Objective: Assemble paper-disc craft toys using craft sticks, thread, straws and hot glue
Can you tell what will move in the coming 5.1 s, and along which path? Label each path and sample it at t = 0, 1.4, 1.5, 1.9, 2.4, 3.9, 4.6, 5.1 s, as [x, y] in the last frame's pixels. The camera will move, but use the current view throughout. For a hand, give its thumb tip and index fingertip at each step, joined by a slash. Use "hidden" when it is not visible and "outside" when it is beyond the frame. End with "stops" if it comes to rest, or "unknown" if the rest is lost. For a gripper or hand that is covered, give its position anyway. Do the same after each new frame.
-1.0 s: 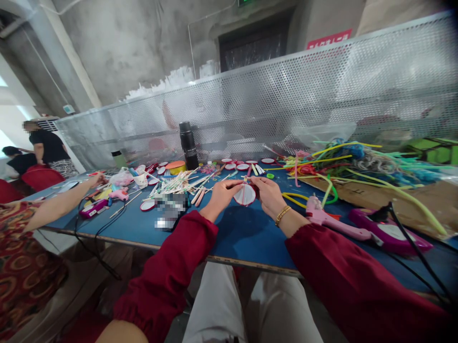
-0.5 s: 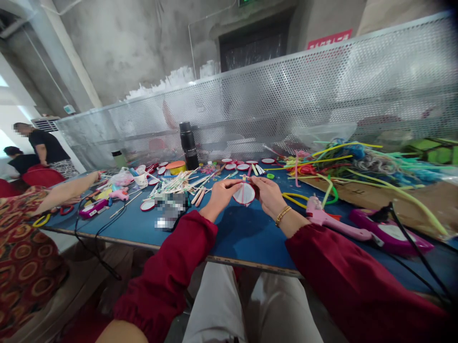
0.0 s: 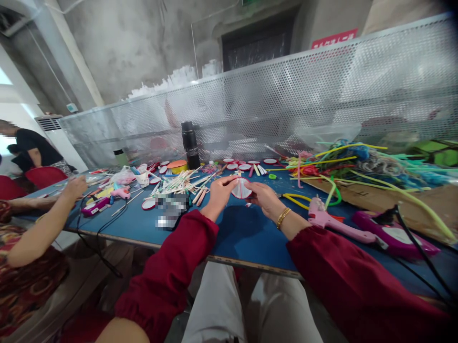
white paper disc with red rim and stick: [241, 189] [244, 186] [244, 186] [244, 187] [244, 187] [244, 184] [239, 178] [238, 179]
left hand: [239, 181]/[239, 177] [244, 187]/[240, 188] [244, 188]/[240, 188] [245, 190]/[243, 188] [245, 190]/[243, 188] [241, 185]/[240, 185] [234, 183]/[232, 179] [236, 185]/[234, 181]
right hand: [242, 184]/[244, 188] [242, 184]/[244, 187] [243, 184]/[244, 187] [243, 185]/[245, 188] [243, 186]/[245, 188] [245, 186]/[246, 188] [238, 179]/[239, 180] [237, 181]/[240, 184]

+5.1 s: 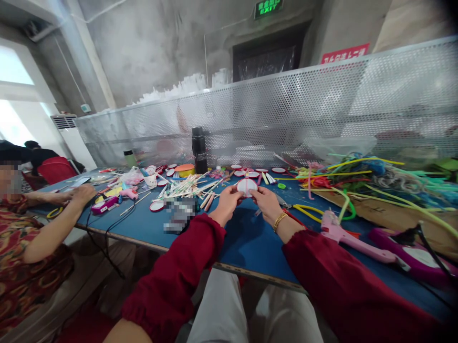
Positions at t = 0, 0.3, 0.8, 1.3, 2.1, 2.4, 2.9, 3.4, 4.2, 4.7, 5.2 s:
right hand: [247, 188]/[249, 191] [249, 188]/[251, 191] [251, 184]/[253, 188] [262, 178]/[258, 183] [256, 183]/[256, 186] [256, 182]/[257, 184] [255, 182]/[256, 184] [256, 182]/[257, 184] [254, 185]/[254, 186] stops

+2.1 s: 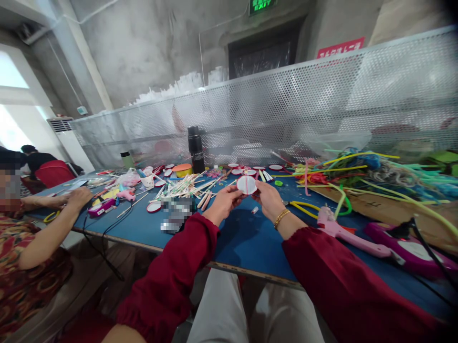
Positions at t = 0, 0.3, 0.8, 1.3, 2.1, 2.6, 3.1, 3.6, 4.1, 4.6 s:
white paper disc with red rim and stick: [247, 185] [247, 185] [247, 184] [247, 184] [244, 187] [243, 188] [242, 189] [230, 174] [215, 168] [228, 161]
right hand: [252, 181]/[252, 183] [251, 180]/[253, 182] [251, 180]/[252, 182] [252, 180]/[253, 182] [250, 183]/[251, 184] [247, 184]/[249, 186] [248, 184]/[247, 186] [260, 187]/[261, 183] [229, 204]/[224, 205] [249, 175]/[252, 175]

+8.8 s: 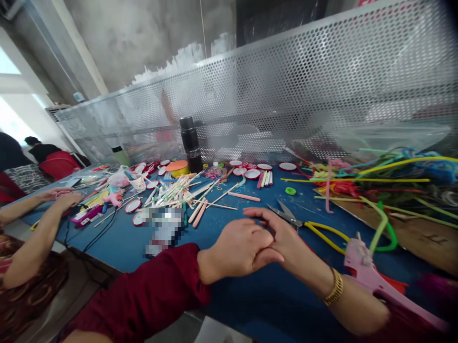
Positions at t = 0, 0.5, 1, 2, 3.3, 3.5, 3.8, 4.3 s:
thin pale green strip: [239, 183] [239, 183] [239, 183] hidden [236, 197] stops
left hand: [287, 265]/[265, 253] [280, 259]/[259, 260] [271, 251]/[258, 248] unknown
right hand: [253, 239]/[247, 216] [266, 210]/[265, 227] [254, 225]/[257, 236] [265, 210]/[261, 211] unknown

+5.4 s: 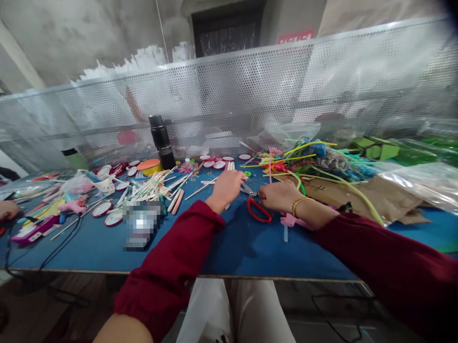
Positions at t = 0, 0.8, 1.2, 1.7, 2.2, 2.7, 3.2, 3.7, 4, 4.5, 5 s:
scissors with red and yellow handles: [255, 198] [255, 198] [255, 198] [255, 198] [253, 195] [257, 181] [291, 142] [237, 175] [229, 185] [228, 191] [229, 192]
left hand: [242, 182]/[244, 182] [201, 185]/[203, 186] [228, 189]/[223, 189] [255, 196]/[251, 195] [230, 185]/[227, 181] [234, 183]/[229, 185] [232, 172]/[232, 179] [216, 173]/[220, 180] [214, 178]/[216, 187] [214, 182]/[215, 190] [215, 181]/[216, 186]
right hand: [263, 199]/[263, 199] [230, 169]/[226, 167] [255, 178]/[254, 180] [269, 199]/[272, 202] [258, 204]/[259, 197] [261, 190]/[262, 177] [282, 147]/[277, 142] [230, 186]/[232, 168] [222, 197]/[225, 181] stops

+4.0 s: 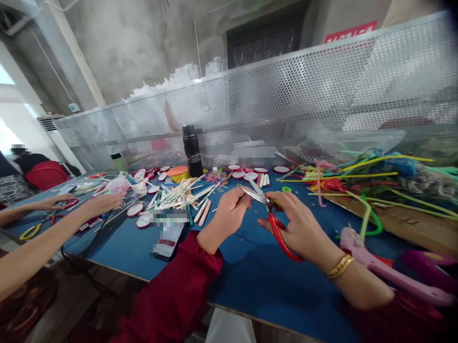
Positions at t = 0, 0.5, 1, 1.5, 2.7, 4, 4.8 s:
left hand: [251, 194]/[252, 205] [250, 199]/[250, 208] [250, 198]/[251, 204] [250, 196]/[250, 205] [249, 197]/[252, 205] [250, 196]/[248, 205] [232, 182]/[234, 191]

